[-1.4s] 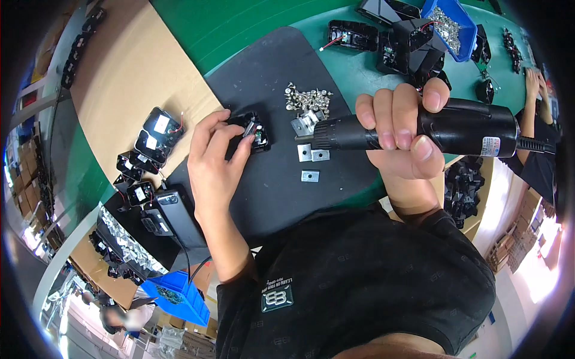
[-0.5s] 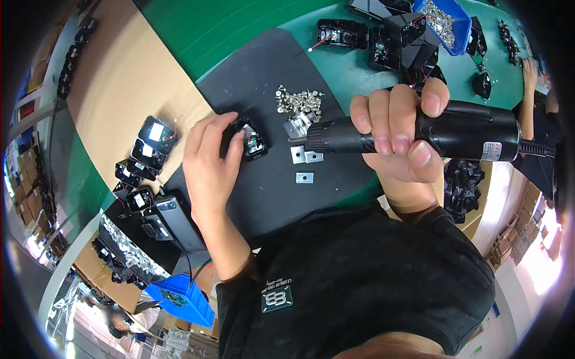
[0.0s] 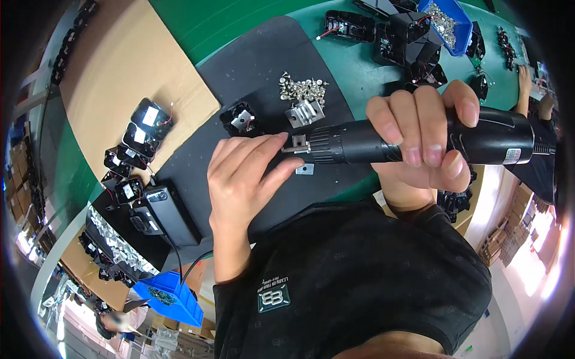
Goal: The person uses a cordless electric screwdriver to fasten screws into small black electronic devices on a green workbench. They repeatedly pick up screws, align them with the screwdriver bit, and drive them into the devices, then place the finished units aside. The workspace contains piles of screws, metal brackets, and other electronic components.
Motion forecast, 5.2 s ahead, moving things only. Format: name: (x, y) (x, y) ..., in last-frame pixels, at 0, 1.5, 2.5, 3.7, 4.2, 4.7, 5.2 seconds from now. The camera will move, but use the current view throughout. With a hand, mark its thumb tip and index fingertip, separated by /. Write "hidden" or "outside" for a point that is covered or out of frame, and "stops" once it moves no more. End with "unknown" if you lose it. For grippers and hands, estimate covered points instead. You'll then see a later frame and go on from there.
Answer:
black electric screwdriver: (431, 139) (424, 148) (381, 140) (417, 139) (408, 76) (444, 106) (478, 127)
black plastic device housing: (239, 118) (239, 118) (260, 130) (245, 112) (159, 101) (153, 94) (153, 94)
small metal bracket plate: (241, 119) (241, 119) (256, 122) (238, 107) (156, 96) (154, 91) (154, 91)
small metal bracket plate: hidden hidden hidden hidden hidden (299, 118) (279, 88)
left hand: (294, 161)/(280, 138) (292, 159)/(279, 151) (264, 148)/(251, 99) (248, 132)/(233, 84) (175, 110)/(138, 83) (290, 136)/(292, 112) (276, 95)/(267, 88)
right hand: (456, 179)/(477, 121) (450, 186)/(473, 131) (358, 161)/(393, 105) (415, 173)/(472, 114) (361, 68)/(394, 25) (440, 107)/(472, 58) (472, 151)/(504, 110)

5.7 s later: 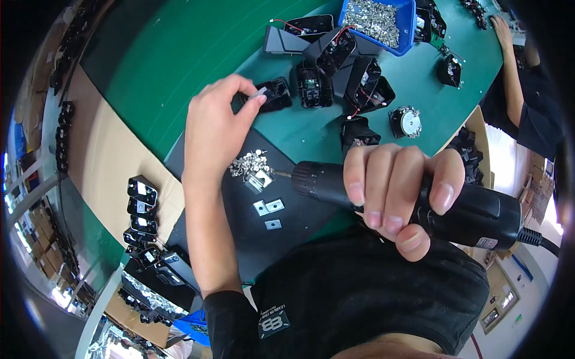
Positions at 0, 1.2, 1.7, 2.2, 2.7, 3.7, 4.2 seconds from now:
black electric screwdriver: (422, 199) (408, 198) (351, 224) (333, 258) (300, 272) (232, 256) (233, 271)
black plastic device housing: (270, 95) (231, 134) (211, 203) (211, 203) (211, 203) (231, 203) (230, 205)
small metal bracket plate: (258, 93) (237, 126) (227, 158) (219, 186) (214, 209) (228, 199) (227, 200)
left hand: (261, 99)/(250, 94) (226, 129)/(219, 112) (244, 215)/(219, 196) (255, 217)/(244, 212) (251, 221)/(238, 218) (247, 214)/(218, 184) (247, 211)/(219, 185)
right hand: (402, 248)/(449, 208) (396, 246)/(436, 202) (376, 264)/(411, 212) (368, 306)/(399, 279) (331, 316)/(341, 295) (235, 268)/(224, 237) (230, 276)/(225, 267)

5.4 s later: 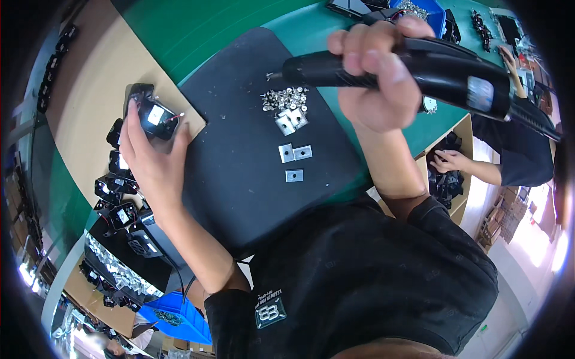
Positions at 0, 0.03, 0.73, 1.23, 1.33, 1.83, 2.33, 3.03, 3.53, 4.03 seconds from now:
black electric screwdriver: (402, 72) (409, 78) (491, 191) (493, 194) (491, 190) (492, 183) (491, 181) (488, 174) (470, 162) (465, 157)
black plastic device housing: (364, 46) (364, 46) (364, 46) (364, 46) (364, 46) (364, 46) (364, 46) (305, 54) (244, 158) (241, 153)
black plastic device housing: hidden hidden (394, 108) (394, 108) (394, 108) (383, 122) (361, 97) stops
small metal bracket plate: (287, 153) (287, 153) (278, 162) (384, 107) (388, 118) (383, 135) (356, 95) (295, 91) (232, 208) (225, 163)
left hand: (182, 126)/(140, 103) (183, 128)/(139, 104) (281, 164)/(268, 158) (369, 110)/(374, 100) (374, 120)/(379, 109) (368, 136)/(373, 125) (346, 96)/(346, 86) (284, 96)/(284, 82) (224, 208)/(220, 199) (231, 165)/(221, 164)
right hand: (380, 69)/(402, 18) (399, 81)/(423, 27) (490, 228)/(516, 209) (482, 221)/(506, 208) (480, 218)/(504, 206) (479, 210)/(504, 196) (479, 207)/(503, 192) (479, 203)/(503, 183) (473, 196)/(497, 166) (469, 192)/(491, 158)

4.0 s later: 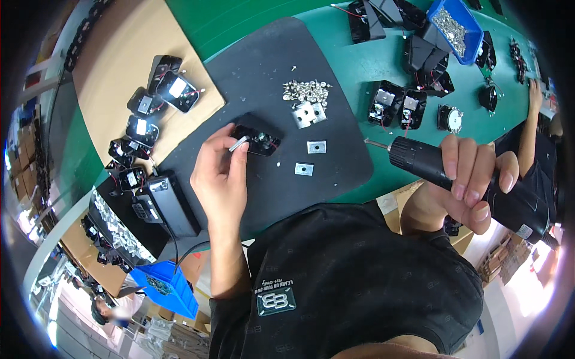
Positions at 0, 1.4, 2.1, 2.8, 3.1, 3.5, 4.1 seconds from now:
black electric screwdriver: (478, 182) (425, 184) (411, 195) (408, 180) (386, 153) (357, 138) (333, 137)
black plastic device housing: (256, 137) (256, 123) (256, 123) (256, 123) (258, 127) (266, 129) (266, 131)
small metal bracket plate: (238, 144) (255, 119) (255, 119) (255, 119) (258, 117) (263, 120) (266, 118)
left hand: (244, 147)/(234, 144) (258, 162)/(241, 143) (295, 171)/(278, 165) (261, 136)/(238, 112) (261, 120)/(248, 105) (279, 157)/(248, 99) (276, 150)/(258, 101)
right hand: (476, 220)/(505, 189) (455, 243)/(501, 187) (433, 259)/(484, 202) (423, 240)/(466, 184) (395, 202)/(426, 137) (346, 179)/(368, 111) (316, 172)/(341, 119)

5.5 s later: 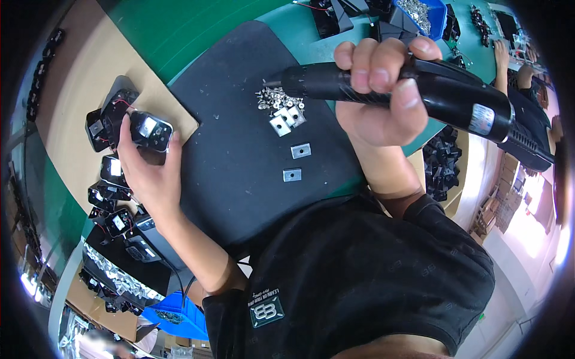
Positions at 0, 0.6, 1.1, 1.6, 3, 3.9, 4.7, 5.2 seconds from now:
black electric screwdriver: (404, 88) (459, 121) (472, 123) (477, 119) (453, 116) (451, 131) (447, 148) (440, 146)
black plastic device housing: (332, 19) (332, 19) (332, 19) (330, 19) (222, 145) (233, 138) (233, 130) (233, 130)
small metal bracket plate: (280, 126) (299, 110) (318, 102) (336, 19) (224, 139) (232, 133) stops
left hand: (174, 134)/(131, 116) (273, 144)/(280, 122) (282, 122)/(280, 109) (307, 27)/(306, 16) (220, 147)/(206, 144) (225, 136)/(214, 118) (278, 157)/(272, 134) (288, 156)/(281, 141)
right hand: (411, 98)/(427, 40) (454, 152)/(475, 101) (458, 155)/(482, 113) (454, 146)/(476, 104) (457, 150)/(472, 103) (457, 164)/(469, 106) (467, 189)/(483, 140) (468, 187)/(482, 138)

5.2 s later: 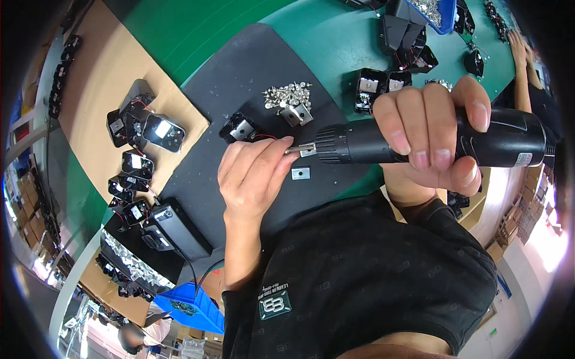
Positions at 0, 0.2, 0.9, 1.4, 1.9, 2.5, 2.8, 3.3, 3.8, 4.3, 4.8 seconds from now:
black electric screwdriver: (436, 140) (431, 137) (412, 148) (364, 148) (330, 152) (329, 154) (438, 114) (417, 76) (444, 95) (457, 107) (447, 98)
black plastic device housing: (240, 128) (240, 128) (240, 128) (257, 136) (261, 133) (261, 129) (224, 115) (143, 140) stops
small metal bracket plate: (242, 130) (242, 130) (242, 130) (254, 128) (258, 121) (254, 117) (217, 107) (140, 137) stops
small metal bracket plate: hidden hidden hidden hidden hidden hidden (288, 118) (288, 118) (292, 116) (260, 116) outside
left hand: (294, 154)/(285, 140) (293, 153)/(285, 141) (284, 171)/(231, 123) (269, 149)/(246, 102) (272, 145)/(253, 100) (271, 140)/(251, 98) (245, 121)/(203, 85) (165, 132)/(121, 126) (282, 133)/(288, 109) (257, 122)/(245, 117) outside
right hand: (470, 188)/(485, 129) (466, 185)/(479, 124) (423, 195)/(444, 135) (352, 188)/(369, 119) (298, 175)/(333, 133) (278, 163)/(297, 130) (419, 112)/(451, 32) (388, 70)/(400, 21) (442, 101)/(460, 48) (464, 143)/(480, 87) (430, 132)/(440, 80)

